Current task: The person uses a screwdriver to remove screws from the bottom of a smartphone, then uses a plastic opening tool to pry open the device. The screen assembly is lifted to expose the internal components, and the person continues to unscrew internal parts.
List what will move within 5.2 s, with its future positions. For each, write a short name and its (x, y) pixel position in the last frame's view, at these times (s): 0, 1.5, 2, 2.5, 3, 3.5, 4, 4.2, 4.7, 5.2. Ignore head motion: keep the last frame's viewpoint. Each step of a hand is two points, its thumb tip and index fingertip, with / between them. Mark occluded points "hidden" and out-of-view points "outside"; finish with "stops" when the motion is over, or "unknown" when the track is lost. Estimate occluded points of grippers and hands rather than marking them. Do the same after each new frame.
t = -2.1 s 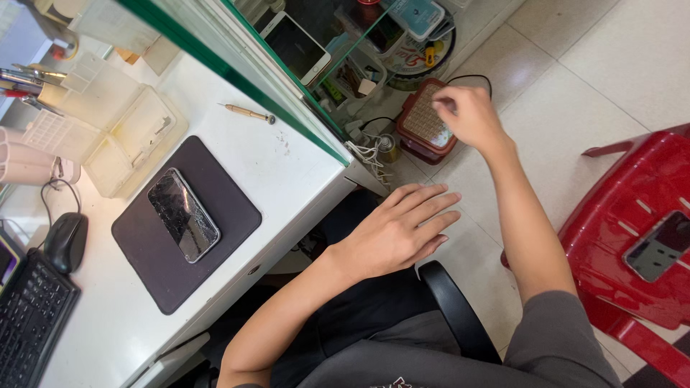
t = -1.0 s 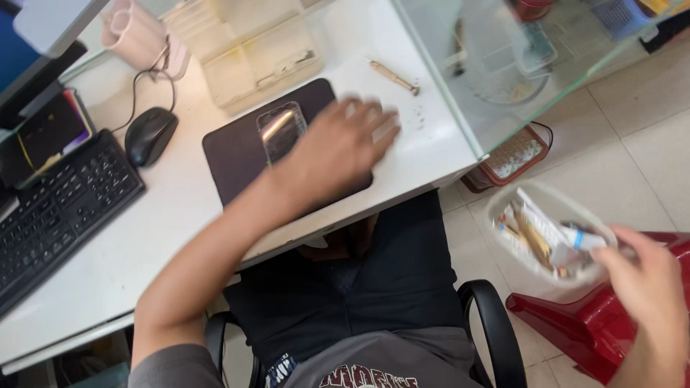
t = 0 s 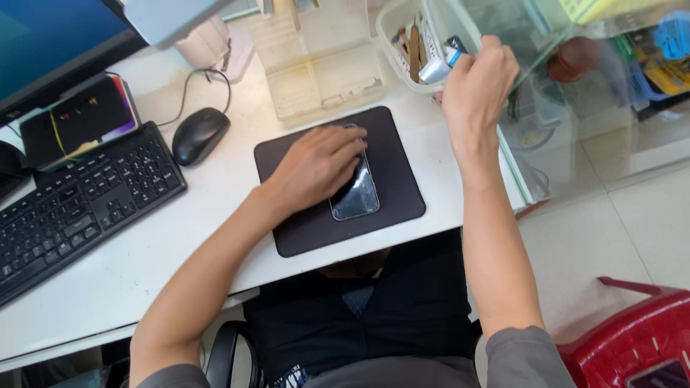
white smartphone with cracked screen: (351, 178) (350, 184) (340, 183) (338, 180) (341, 186) (342, 188) (340, 182) (340, 184) (327, 158) (330, 167)
gold screwdriver with red band: hidden hidden hidden hidden hidden hidden (429, 25) (441, 17) (394, 19) (398, 53)
left hand: (355, 162)/(362, 143) (324, 194)/(367, 165) (323, 197)/(342, 157) (330, 201)/(338, 158) (342, 217)/(344, 165) (340, 217)/(345, 167) (341, 215)/(342, 162) (344, 217)/(344, 162) (347, 166)/(328, 152) (335, 174)/(338, 155)
right hand: (473, 53)/(475, 53) (412, 25)/(419, 18) (424, 8)/outside (429, 1)/(434, 2) (427, 21)/(424, 23) (432, 37)/(432, 24) (426, 12)/(440, 10) outside/(440, 0) (388, 34)/(383, 29) (376, 74)/(385, 63)

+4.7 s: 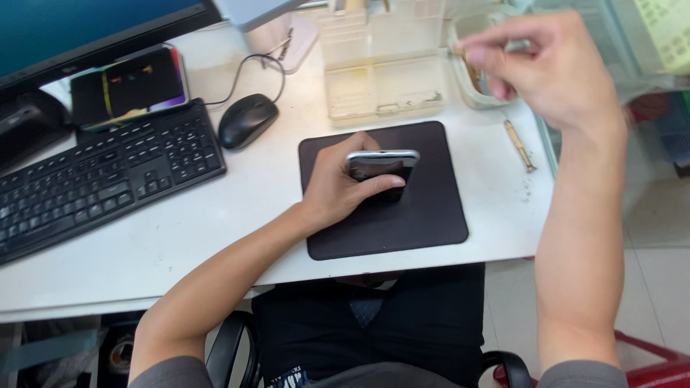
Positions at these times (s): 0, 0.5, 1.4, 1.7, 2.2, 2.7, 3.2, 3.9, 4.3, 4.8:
white smartphone with cracked screen: (382, 169) (387, 181) stops
gold screwdriver with red band: (485, 46) (495, 84) (439, 127) (439, 132) (439, 134) (399, 162) (403, 161) (408, 160) (403, 159) (411, 154)
left hand: (398, 181)/(381, 162) (389, 187)/(394, 169) (393, 197)/(394, 175) (393, 196)/(392, 175) (395, 195)/(395, 175) stops
right hand: (475, 60)/(469, 54) (467, 100)/(474, 90) (413, 152)/(456, 72) (412, 158)/(453, 81) (413, 160)/(454, 88) (389, 182)/(405, 156) (408, 182)/(405, 161) (418, 173)/(392, 147) (409, 184)/(385, 145) (403, 179)/(386, 139)

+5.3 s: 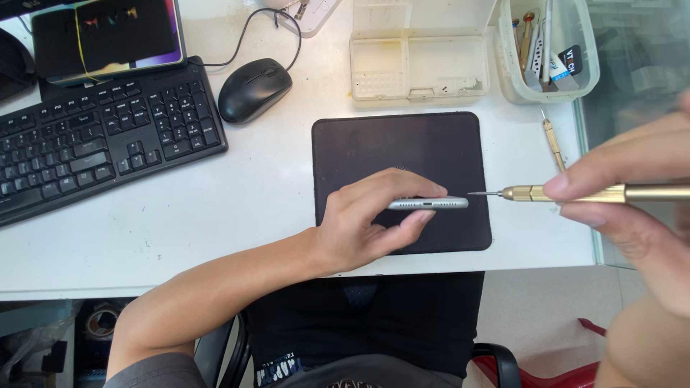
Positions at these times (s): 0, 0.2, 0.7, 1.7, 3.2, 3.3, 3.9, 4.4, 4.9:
white smartphone with cracked screen: (426, 204) (426, 221) (411, 217) (416, 228) (393, 178) (383, 170) (400, 162) (393, 175) (393, 175)
gold screwdriver with red band: (588, 194) (565, 220) hidden (539, 254) (498, 164) (503, 165) (535, 257) stops
white desk drawer: hidden hidden hidden hidden hidden hidden (395, 249) (406, 309) (418, 324)
left hand: (431, 216)/(435, 192) (433, 229)/(435, 204) (429, 232)/(431, 214) (442, 264)/(436, 226) (425, 200)/(404, 164) (430, 193)/(406, 160) (427, 181)/(443, 145) (370, 332)/(379, 305) (381, 346)/(380, 290)
right hand: (560, 207)/(551, 190) (537, 235)/(527, 219) (500, 244)/(586, 211) (507, 280)/(483, 267) (475, 154)/(486, 137) (476, 155)/(491, 138) (431, 263)/(425, 233) (474, 366)/(462, 347) (415, 325)/(418, 314)

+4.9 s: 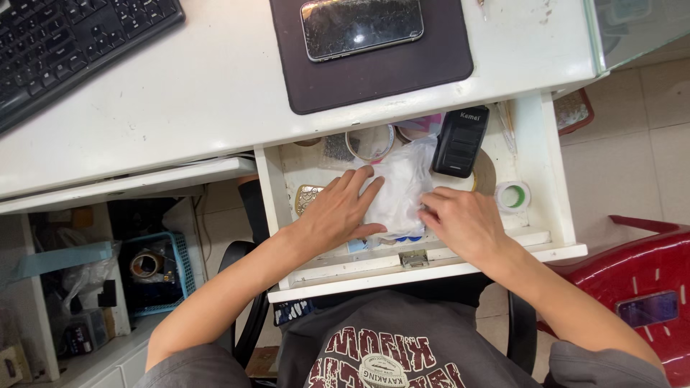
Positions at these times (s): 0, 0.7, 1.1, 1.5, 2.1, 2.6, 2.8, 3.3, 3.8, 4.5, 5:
white smartphone with cracked screen: (362, 25) (362, 25) (362, 25) (362, 25) (362, 25) (362, 25) (362, 25) (362, 25) (362, 25) (376, 32) (382, 198)
white desk drawer: (418, 205) (418, 205) (417, 204) (412, 150) (421, 142) (421, 142) hidden hidden hidden hidden hidden
small white wipe: hidden (445, 205) (454, 195) (446, 235) (535, 220) hidden hidden hidden hidden hidden (403, 233)
left hand: (384, 234)/(379, 177) (376, 225)/(370, 173) (397, 299)/(396, 255) (423, 246)/(423, 203) (519, 212)/(521, 211) (505, 207)/(507, 201) (496, 210)/(497, 204) (458, 194)/(463, 188) (459, 199)/(469, 180) (405, 58)/(395, 6) (397, 221)/(384, 199)
right hand: (421, 215)/(425, 206) (463, 197)/(463, 207) (494, 181)/(480, 194) (466, 242)/(456, 229) (553, 213)/(547, 217) (532, 93)/(529, 85) (532, 85)/(538, 73) (539, 88)/(545, 81) (525, 88)/(532, 82) (562, 115)/(572, 111) (436, 266)/(411, 229)

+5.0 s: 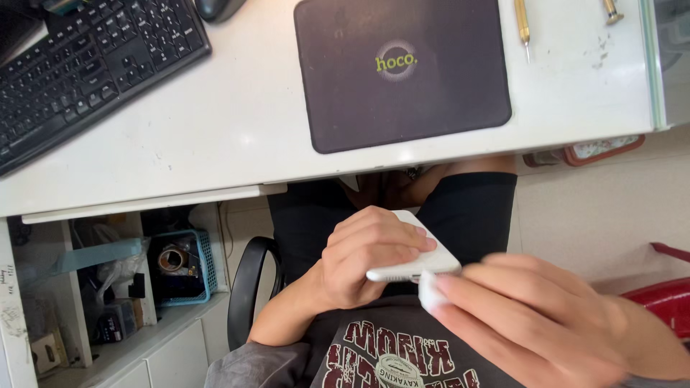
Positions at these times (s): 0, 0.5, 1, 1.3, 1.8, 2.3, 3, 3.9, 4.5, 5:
white smartphone with cracked screen: (410, 250) (382, 284) (387, 287) (383, 289) (387, 295) (386, 291) (383, 286) (381, 289) (379, 287) (373, 274)
small white wipe: (430, 291) (467, 322) (422, 301) (407, 305) (427, 310) (412, 295) (415, 293) (421, 305) (420, 304) (408, 293)
left hand: (425, 271)/(412, 252) (397, 289)/(386, 278) (409, 295)/(393, 278) (405, 289)/(394, 279) (409, 300)/(397, 287) (405, 285)/(395, 273) (404, 286)/(393, 275) (402, 291)/(390, 281) (404, 296)/(389, 279) (388, 288)/(382, 274)
right hand: (464, 327)/(440, 295) (491, 346)/(463, 325) (438, 314)/(427, 309) (420, 317)/(418, 309) (433, 338)/(422, 316) (416, 313)/(417, 303) (433, 319)/(416, 298) (468, 348)/(427, 319) (463, 342)/(426, 314) (420, 317)/(415, 305)

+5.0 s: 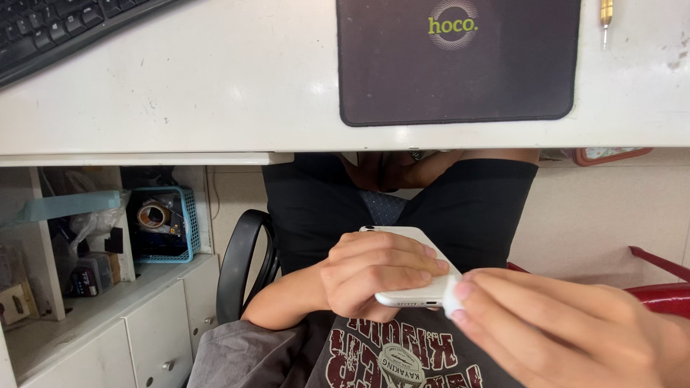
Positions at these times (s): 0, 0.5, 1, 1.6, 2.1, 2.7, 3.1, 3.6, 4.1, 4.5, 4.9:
white smartphone with cracked screen: (413, 272) (418, 269) (413, 243) (475, 101) (493, 100) (495, 102) (489, 103) (490, 106) (503, 102) (499, 101) (495, 101)
gold screwdriver with red band: (606, 14) (606, 14) (606, 14) outside (662, 90) outside outside outside (569, 101) (527, 89) (518, 84)
small white wipe: (452, 295) (442, 284) (489, 232) outside stops
left hand: (425, 286)/(423, 272) (437, 275)/(429, 261) (419, 257)/(416, 237) (492, 125)/(476, 93) (492, 141)/(493, 103) (501, 133)/(503, 88) (497, 137)/(496, 95) (499, 139)/(499, 93) (504, 135)/(502, 89) (497, 129)/(501, 87) (495, 126)/(499, 88)
right hand: (462, 321)/(464, 311) (456, 304)/(451, 293) (530, 253)/(514, 237) (614, 12)/outside (597, 90)/(646, 80) (581, 148)/(586, 88) (567, 122)/outside (609, 117)/outside (560, 192)/(591, 147) (541, 198)/(547, 134) (551, 185)/(549, 120)

